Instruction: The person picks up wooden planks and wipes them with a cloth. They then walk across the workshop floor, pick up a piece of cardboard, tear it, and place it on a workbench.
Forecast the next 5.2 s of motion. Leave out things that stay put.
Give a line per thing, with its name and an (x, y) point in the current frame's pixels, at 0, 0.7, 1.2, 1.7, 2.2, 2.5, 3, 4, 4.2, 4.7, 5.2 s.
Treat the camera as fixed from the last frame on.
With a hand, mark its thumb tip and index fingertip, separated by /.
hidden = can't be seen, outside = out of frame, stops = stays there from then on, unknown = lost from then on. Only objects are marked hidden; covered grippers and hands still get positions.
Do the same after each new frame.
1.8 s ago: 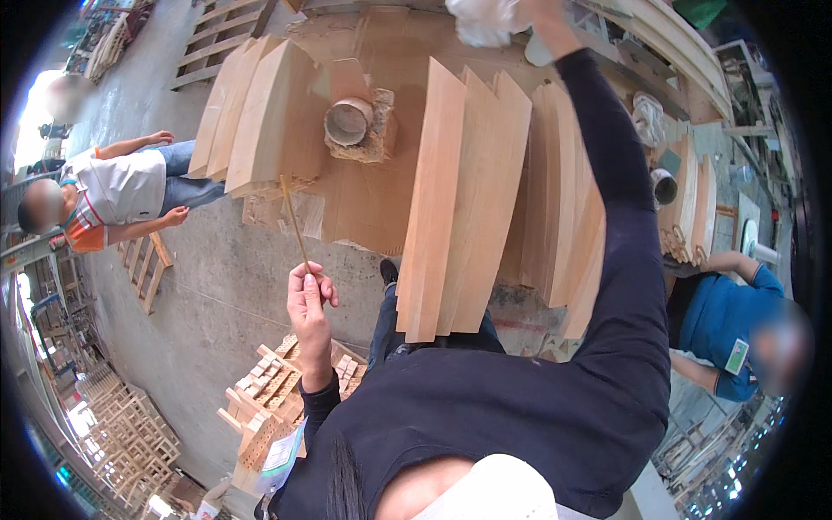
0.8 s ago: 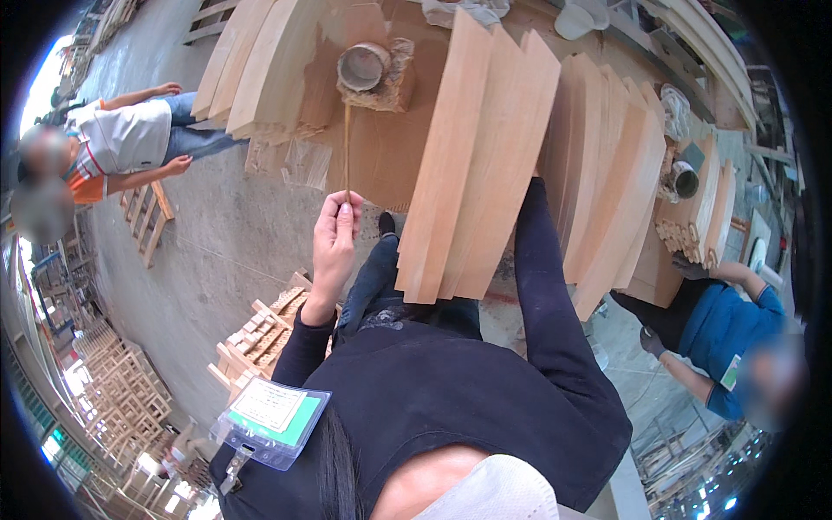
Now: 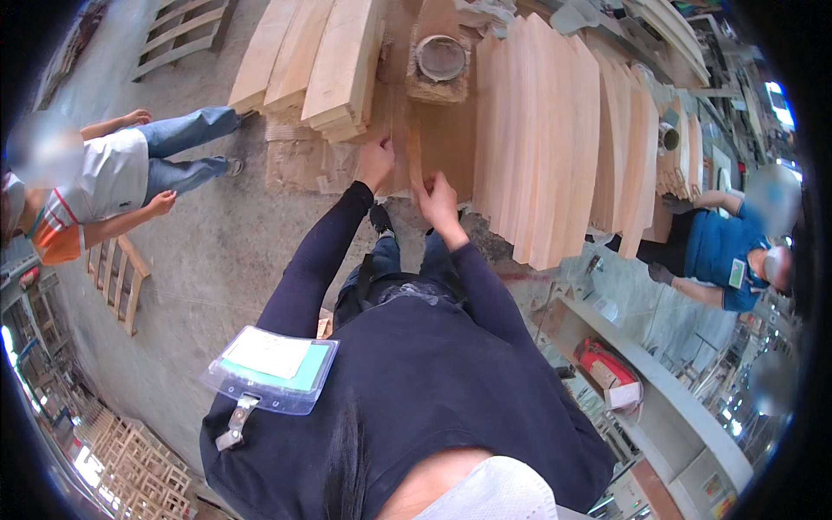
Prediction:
stack of wooden planks: (541, 143) (540, 143) (545, 127) (567, 133) (550, 131) (546, 131) (543, 123) (525, 120) (531, 123) (561, 135) (575, 142)
left hand: (390, 144)/(384, 141) (462, 121)/(475, 130) (448, 154)/(459, 159) (476, 149)/(483, 154) (483, 123)/(491, 132) (480, 130)/(488, 138) (475, 144)/(484, 152) (473, 154)/(483, 162) (474, 157)/(484, 164) (505, 148)/(518, 160) (538, 82)/(541, 89)
right hand: (418, 186)/(428, 181) (548, 213)/(537, 206) (550, 157)/(520, 152) (551, 173)/(532, 161) (536, 200)/(521, 191) (529, 215)/(512, 205) (541, 196)/(519, 181) (530, 192)/(515, 179) (537, 197)/(523, 181) (557, 213)/(543, 197) (565, 215)/(551, 198)

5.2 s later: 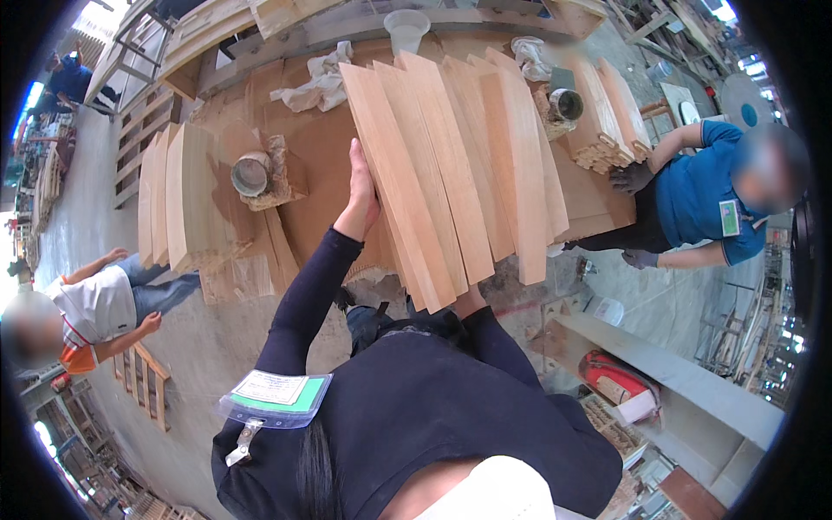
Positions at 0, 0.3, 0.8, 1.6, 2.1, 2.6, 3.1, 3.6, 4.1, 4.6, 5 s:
stack of wooden planks: (422, 179) (423, 179) (419, 173) (420, 156) stops
thin wooden stick: (281, 244) (281, 244) (281, 244) (281, 244) (271, 240) (262, 240) (250, 216) (243, 223) stops
left hand: (353, 141)/(381, 138) (361, 136)/(386, 137) (360, 237)/(371, 236) (307, 244)/(295, 240) (321, 244)/(306, 240) (294, 240)/(290, 247) (285, 217)/(267, 210) (275, 332)/(274, 325) (259, 331)/(262, 331) (269, 337)/(271, 335) (270, 350)/(273, 348)
right hand: (465, 254)/(447, 241) (466, 255)/(447, 241) (474, 263)/(455, 254) (381, 294)/(379, 289) (322, 269)/(320, 253) (323, 288)/(328, 276) (359, 280)/(360, 269) (337, 281)/(348, 289) (316, 275)/(326, 283) (243, 184)/(251, 194) (328, 28)/(341, 4)

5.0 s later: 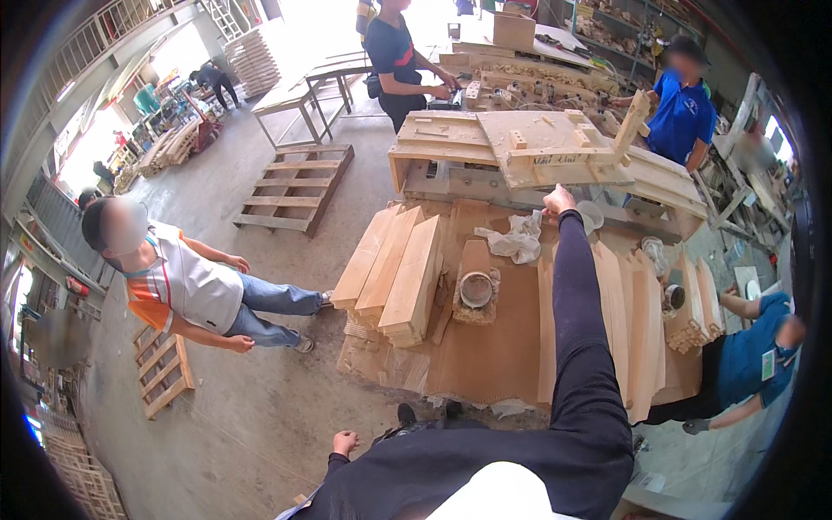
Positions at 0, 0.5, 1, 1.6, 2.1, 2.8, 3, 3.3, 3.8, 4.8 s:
left hand: (355, 431)/(356, 431) (351, 432)/(352, 432) (351, 432)/(353, 432) (348, 430)/(349, 429) (375, 441)/(375, 445) (371, 478)/(377, 483) (353, 479)/(359, 483) (302, 480)/(302, 481) (287, 482)/(293, 483) (221, 519)/outside
right hand: (557, 201)/(566, 183) (554, 195)/(552, 198) (556, 195)/(553, 198) (425, 89)/(430, 91) (482, 209)/(487, 220) (339, 409)/(346, 411) (314, 424)/(321, 425) (242, 441)/(248, 440) (203, 457)/(208, 456) (167, 486)/(169, 483)

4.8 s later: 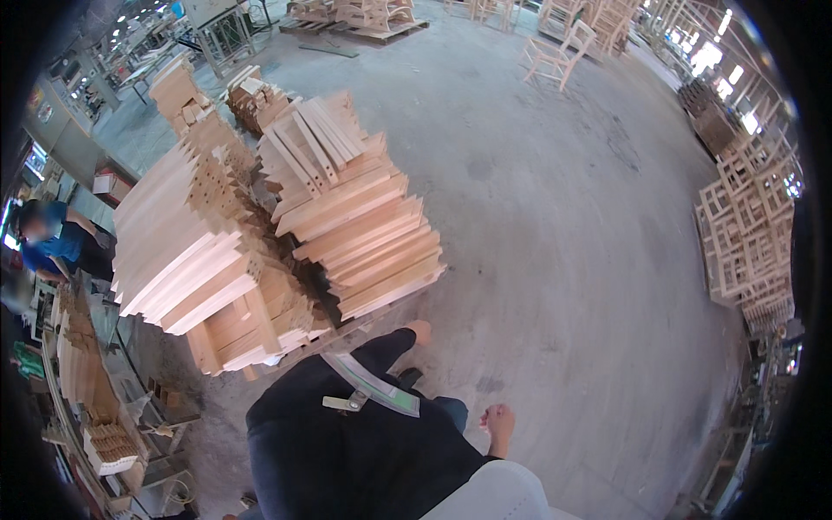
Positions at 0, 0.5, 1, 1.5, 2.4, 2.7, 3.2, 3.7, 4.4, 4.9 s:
left hand: (423, 340)/(420, 336) (453, 286)/(446, 289) (490, 239)/(487, 244) (505, 163)/(503, 168) (483, 139)/(483, 145) (459, 93)/(457, 98) (419, 79)/(417, 84) (422, 53)/(421, 56) (436, 20)/(435, 22) (435, 15)/(435, 17)
right hand: (490, 406)/(485, 410) (555, 361)/(550, 368) (601, 219)/(599, 226) (581, 171)/(584, 176) (544, 110)/(547, 116) (529, 90)/(532, 96) (496, 71)/(499, 76) (477, 40)/(478, 44) (487, 33)/(486, 34) (484, 15)/(485, 17)

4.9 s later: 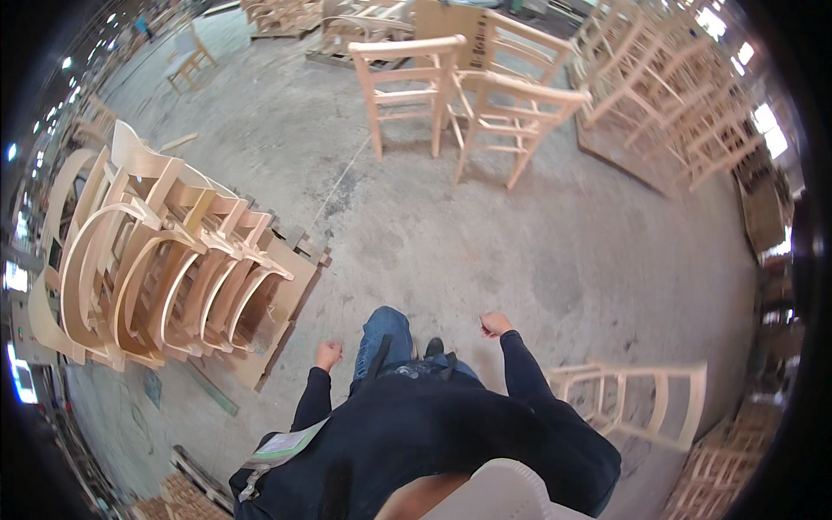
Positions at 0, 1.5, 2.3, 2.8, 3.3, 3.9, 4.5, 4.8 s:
left hand: (341, 344)/(342, 351) (256, 152)/(257, 159) (205, 117)/(207, 121) (172, 99)/(173, 101) (155, 111)/(156, 113) (137, 109)/(138, 110) (137, 105)/(139, 107) (137, 101)/(138, 102)
right hand: (481, 317)/(483, 330) (311, 79)/(317, 82) (232, 58)/(235, 60) (206, 64)/(208, 65) (187, 71)/(188, 72) (168, 76)/(169, 76) (161, 69)/(161, 70) (157, 67)/(157, 68)

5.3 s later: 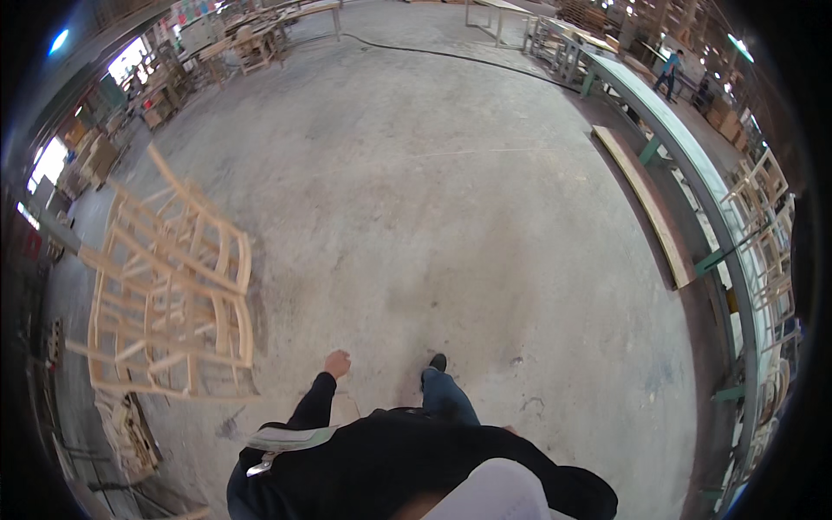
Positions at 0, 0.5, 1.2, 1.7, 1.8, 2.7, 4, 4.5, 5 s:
left hand: (349, 358)/(349, 357) (369, 311)/(366, 315) (404, 159)/(401, 161) (408, 122)/(406, 124) (417, 103)/(415, 105) (415, 70)/(413, 72) (418, 26)/(417, 28) (419, 24)/(419, 25) (423, 18)/(422, 19)
right hand: (490, 427)/(489, 433) (501, 238)/(502, 245) (496, 185)/(497, 189) (489, 99)/(488, 102) (488, 101)/(487, 105) (469, 50)/(469, 53) (454, 29)/(454, 30) (451, 22)/(452, 23) (449, 13)/(450, 15)

